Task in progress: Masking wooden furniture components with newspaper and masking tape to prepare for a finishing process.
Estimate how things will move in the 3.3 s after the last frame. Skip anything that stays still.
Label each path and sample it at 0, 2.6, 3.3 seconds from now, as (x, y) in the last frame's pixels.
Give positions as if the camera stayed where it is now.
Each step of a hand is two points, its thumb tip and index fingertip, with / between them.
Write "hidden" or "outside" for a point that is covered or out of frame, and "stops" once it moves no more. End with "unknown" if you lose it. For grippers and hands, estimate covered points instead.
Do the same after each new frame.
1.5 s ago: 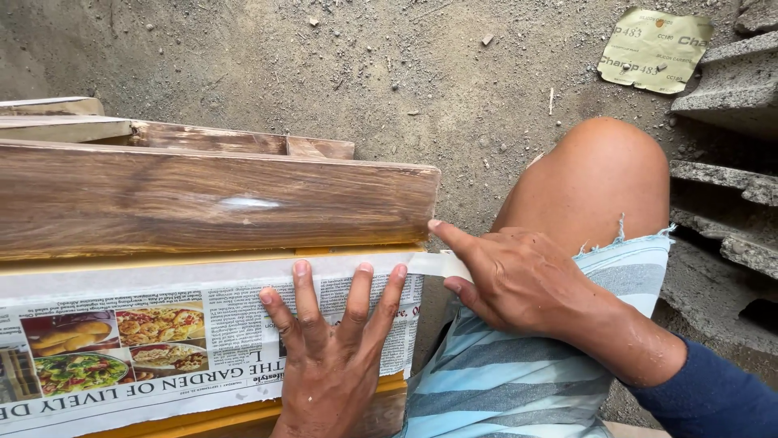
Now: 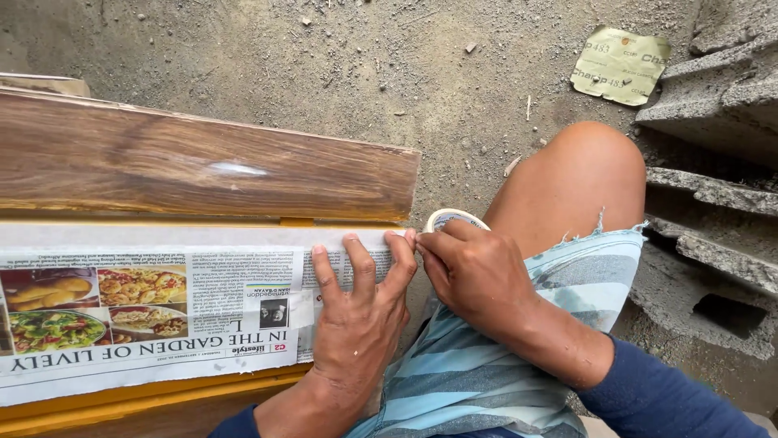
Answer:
roll of masking tape: (456, 231) outside hidden
left hand: (398, 290)/(403, 228) outside unknown
right hand: (423, 256)/(421, 245) outside unknown

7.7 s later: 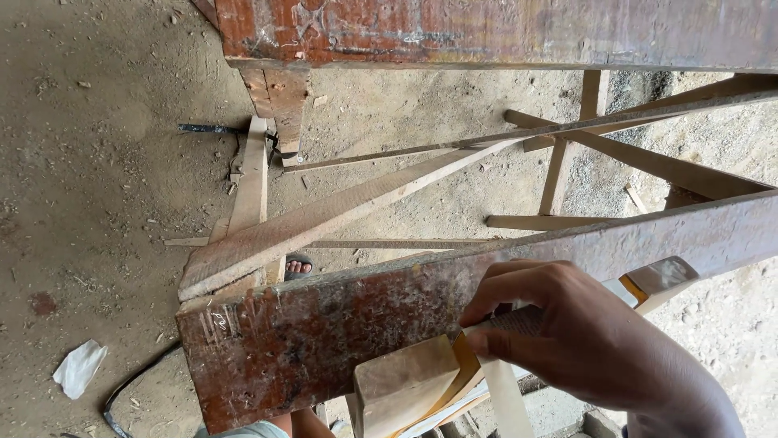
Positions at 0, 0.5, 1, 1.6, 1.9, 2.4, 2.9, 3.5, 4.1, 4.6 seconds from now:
roll of masking tape: hidden hidden outside outside outside outside (549, 435) (545, 423) (552, 415) (558, 408)
right hand: (463, 340)/(462, 334) (593, 348)/(573, 317) outside outside outside outside/(562, 410) (531, 423)/(534, 361) (529, 415)/(532, 359) (529, 395)/(528, 338) (529, 412)/(550, 348)

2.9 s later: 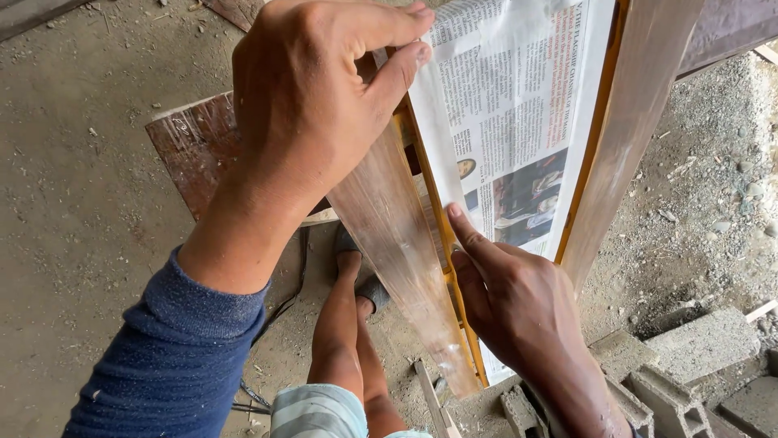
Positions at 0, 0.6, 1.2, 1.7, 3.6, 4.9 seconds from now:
roll of masking tape: (469, 265) (468, 259) (474, 252) (479, 247) (470, 228) (484, 248)
left hand: (418, 44)/(419, 26) (429, 56)/(431, 28) (460, 145)/outside (455, 137)/(406, 27) (459, 133)/(421, 67) (452, 156)/(431, 94)
right hand: (453, 259)/(447, 201) (453, 256)/(448, 203) (452, 240)/(442, 187) (455, 256)/(462, 191) (443, 222)/(452, 174) (454, 238)/(462, 195)

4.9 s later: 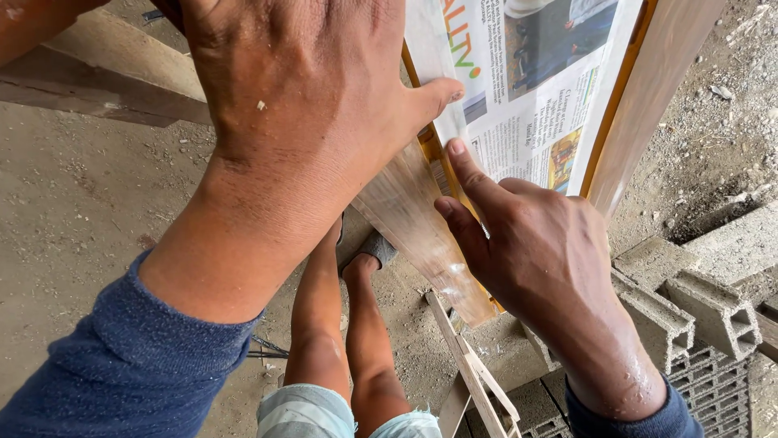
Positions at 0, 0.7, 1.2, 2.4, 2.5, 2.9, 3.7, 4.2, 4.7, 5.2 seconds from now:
roll of masking tape: (484, 219) (509, 242) (491, 299) (500, 284) (499, 281) (499, 277) (532, 294) (521, 288) (519, 286) (513, 284)
left hand: (428, 88)/outside (466, 136)/outside (470, 213)/(395, 65) (470, 187)/(414, 47) (464, 181)/(421, 56) (458, 175)/(417, 82) (515, 243)/(502, 161) (490, 220)/(509, 168) (472, 222)/(506, 198) (483, 229)/(500, 173)
right hand: (440, 208)/(452, 144) (519, 246)/(535, 256) (480, 289)/(510, 270) (470, 300)/(471, 241) (468, 296)/(467, 235) (469, 299)/(469, 239) (517, 296)/(573, 286) (493, 306)/(497, 262) (490, 305)/(491, 256) (484, 305)/(486, 258)

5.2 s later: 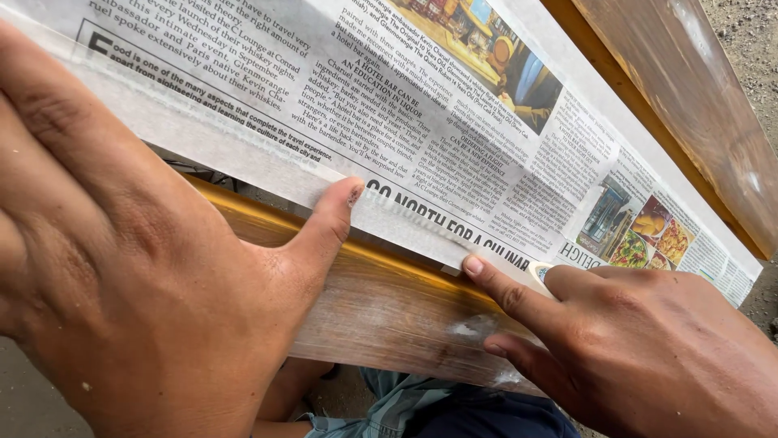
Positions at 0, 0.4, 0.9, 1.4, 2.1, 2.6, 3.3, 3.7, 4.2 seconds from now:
roll of masking tape: (550, 285) (555, 310) (568, 351) (576, 363) (621, 329) (614, 319) (606, 318) (613, 322) hidden
left hand: (330, 215)/(20, 58) (455, 246)/(287, 120) (462, 388)/(459, 269) (470, 381)/(474, 293) (455, 334)/(470, 255) (459, 327)/(462, 254) (455, 325)/(460, 252) (515, 343)/(520, 268) (507, 411)/(538, 319)
right hand: (508, 355)/(477, 269) (517, 377)/(481, 270) (597, 310)/(580, 335) (583, 399)/(581, 329) (592, 391)/(558, 318) (572, 377)/(537, 303) (559, 379)/(528, 299) (564, 385)/(533, 307) (578, 390)/(531, 323)

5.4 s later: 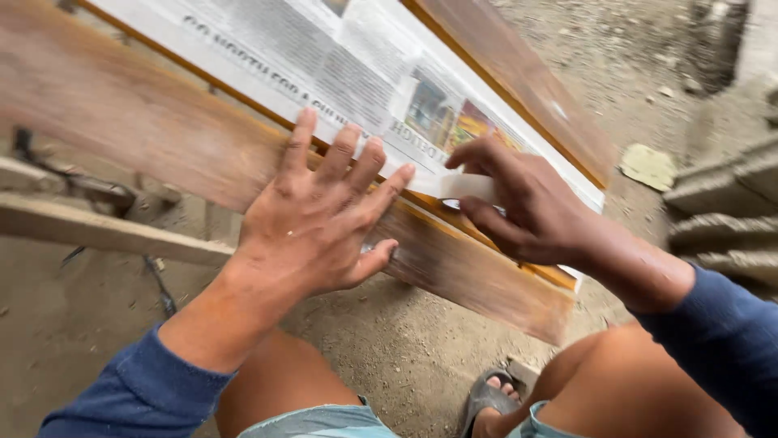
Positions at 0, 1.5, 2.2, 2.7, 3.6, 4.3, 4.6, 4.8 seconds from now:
left hand: (393, 247)/(406, 163) (399, 212)/(394, 153) (403, 216)/(398, 160) (408, 216)/(401, 161) (425, 231)/(423, 169) (450, 269)/(459, 194) (454, 266)/(462, 193) (459, 268)/(467, 196)
right hand: (461, 207)/(455, 165) (516, 252)/(476, 208) (492, 250)/(461, 216) (492, 250)/(462, 217) (480, 246)/(447, 213) (556, 300)/(522, 255) (555, 278)/(511, 239) (548, 271)/(506, 235)

